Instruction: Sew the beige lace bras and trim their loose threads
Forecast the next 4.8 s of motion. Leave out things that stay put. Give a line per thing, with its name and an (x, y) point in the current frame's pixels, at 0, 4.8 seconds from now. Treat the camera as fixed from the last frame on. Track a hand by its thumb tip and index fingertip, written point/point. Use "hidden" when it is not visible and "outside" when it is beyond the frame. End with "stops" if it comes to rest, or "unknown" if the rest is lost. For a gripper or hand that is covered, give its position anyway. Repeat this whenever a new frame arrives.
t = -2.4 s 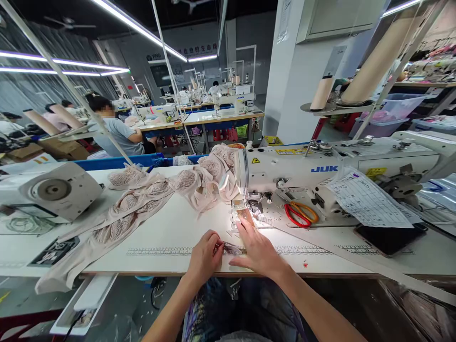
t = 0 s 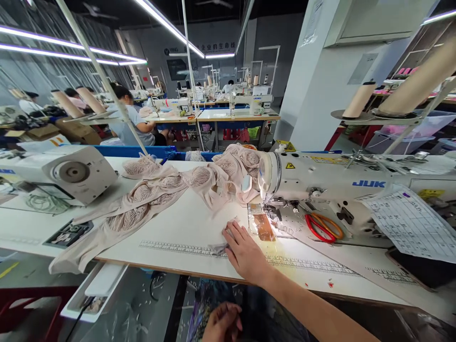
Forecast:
beige lace bra: (152, 190) (236, 268)
left hand: (237, 303)/(240, 309) (204, 242)/(218, 239)
right hand: (227, 248)/(222, 231) (274, 273)/(261, 270)

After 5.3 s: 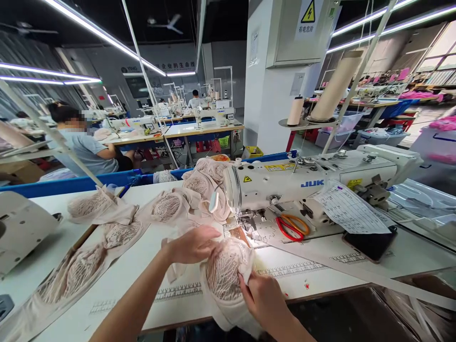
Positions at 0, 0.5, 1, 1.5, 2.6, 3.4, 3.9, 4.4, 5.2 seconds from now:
beige lace bra: (210, 261) (206, 254) (196, 256) (178, 239) (163, 243) (162, 245) (165, 240) stops
left hand: (207, 243)/(220, 239) (228, 218)/(232, 219) (219, 234)/(216, 238) (203, 221)/(206, 224) (234, 244)/(237, 240) (235, 249)/(238, 233) (238, 242)/(238, 237) (237, 243)/(240, 236) (240, 246)/(243, 248)
right hand: (241, 271)/(244, 285) (240, 269)/(241, 280) (233, 257)/(237, 255) (245, 246)/(244, 252) (242, 258)/(243, 253) (254, 252)/(242, 249) (258, 251)/(243, 245) (256, 250)/(243, 245) (252, 250)/(241, 243)

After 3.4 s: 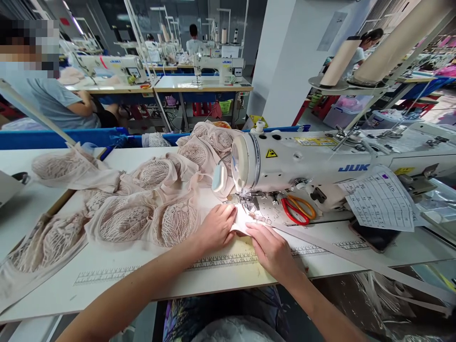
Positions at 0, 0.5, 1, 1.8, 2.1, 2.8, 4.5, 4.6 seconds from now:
beige lace bra: (153, 222) (156, 218) (157, 217) (157, 215) (158, 215) (160, 210) (153, 232) (156, 233)
left hand: (235, 229)/(239, 213) (239, 223)/(238, 217) (237, 223)/(240, 216) (242, 228)/(244, 229) (237, 224)/(240, 224) (233, 209)/(237, 211) (182, 195)/(183, 189) unknown
right hand: (257, 236)/(244, 232) (263, 236)/(246, 229) (260, 235)/(246, 228) (255, 234)/(244, 225) (255, 232)/(243, 221) (249, 226)/(238, 213) (183, 292)/(186, 244) (175, 293)/(183, 239)

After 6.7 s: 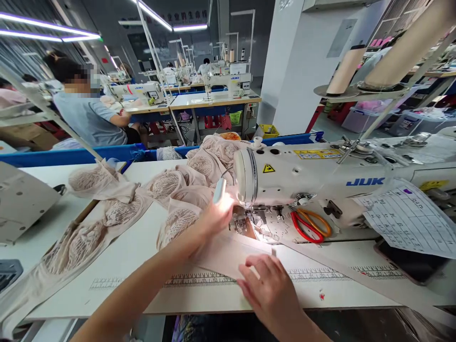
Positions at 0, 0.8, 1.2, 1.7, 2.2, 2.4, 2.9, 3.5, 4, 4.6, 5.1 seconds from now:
beige lace bra: (189, 219) (189, 218) (189, 217) (192, 213) (191, 215) (191, 212) (191, 208) (191, 207) (190, 208) (187, 179) (178, 185)
beige lace bra: (100, 228) (100, 228) (100, 228) (100, 228) (100, 228) (100, 228) (100, 228) (100, 228) (100, 228) (100, 228) (94, 244)
left hand: (234, 219)/(246, 218) (240, 257)/(246, 233) (244, 246)/(248, 225) (243, 240)/(246, 220) (243, 238)/(246, 218) (241, 234)/(245, 216) (243, 230)/(244, 231) (241, 221)/(241, 225) (240, 212)/(238, 217) (205, 194)/(209, 183) (140, 212)/(143, 210)
right hand: (244, 271)/(239, 266) (268, 255)/(254, 255) (272, 253)/(252, 250) (268, 247)/(253, 243) (266, 247)/(250, 240) (261, 243)/(249, 236) (256, 236)/(247, 228) (255, 237)/(246, 230) (257, 240)/(246, 234) (249, 246)/(240, 240) (247, 248)/(240, 240)

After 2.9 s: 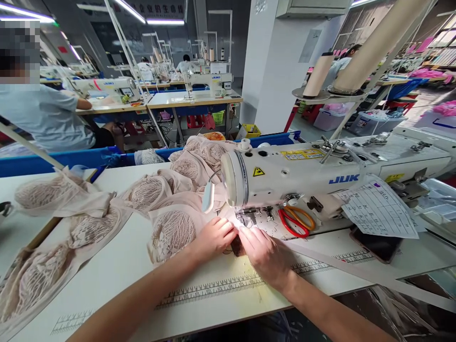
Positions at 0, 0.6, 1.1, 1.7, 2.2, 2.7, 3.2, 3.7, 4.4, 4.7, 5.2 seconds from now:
beige lace bra: (178, 217) (178, 215) (177, 216) (172, 184) (162, 191) stops
beige lace bra: (70, 245) (70, 245) (70, 245) (70, 245) (52, 275) (63, 305) (120, 254) (126, 264) (134, 257) (136, 258) (140, 257)
left hand: (235, 234)/(236, 234) (232, 225)/(232, 228) (230, 215)/(229, 220) (193, 199)/(197, 187) (118, 225)/(121, 223) (136, 316)/(121, 329) (184, 278)/(185, 265) (221, 231)/(219, 237) (235, 263)/(236, 231) (232, 249)/(235, 229) (241, 247)/(238, 231)
right hand: (248, 238)/(238, 231) (248, 240)/(238, 233) (249, 243)/(238, 237) (243, 251)/(233, 246) (241, 253)/(232, 246) (178, 272)/(170, 256) (204, 272)/(214, 279) (243, 260)/(237, 251) (256, 257)/(246, 259) (261, 258)/(244, 257) (261, 257)/(245, 254)

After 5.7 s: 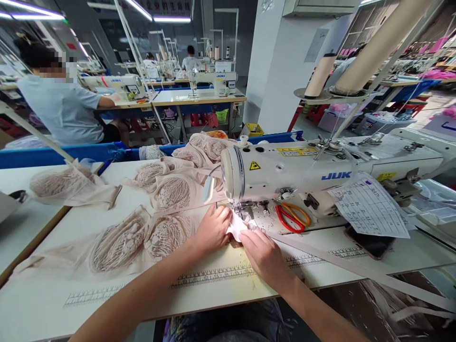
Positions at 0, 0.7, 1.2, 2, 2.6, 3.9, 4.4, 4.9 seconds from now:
beige lace bra: (145, 239) (146, 239) (146, 238) (146, 239) (139, 238) (167, 221) (171, 221) (167, 225)
left hand: (229, 229)/(234, 215) (233, 235)/(234, 235) (229, 223)/(231, 224) (225, 220)/(229, 221) (203, 229)/(213, 221) unknown
right hand: (248, 241)/(238, 242) (247, 241)/(238, 231) (240, 234)/(234, 223) (243, 237)/(233, 230) (244, 239)/(232, 234) (234, 240)/(233, 249) (243, 232)/(242, 229) (235, 255)/(234, 268)

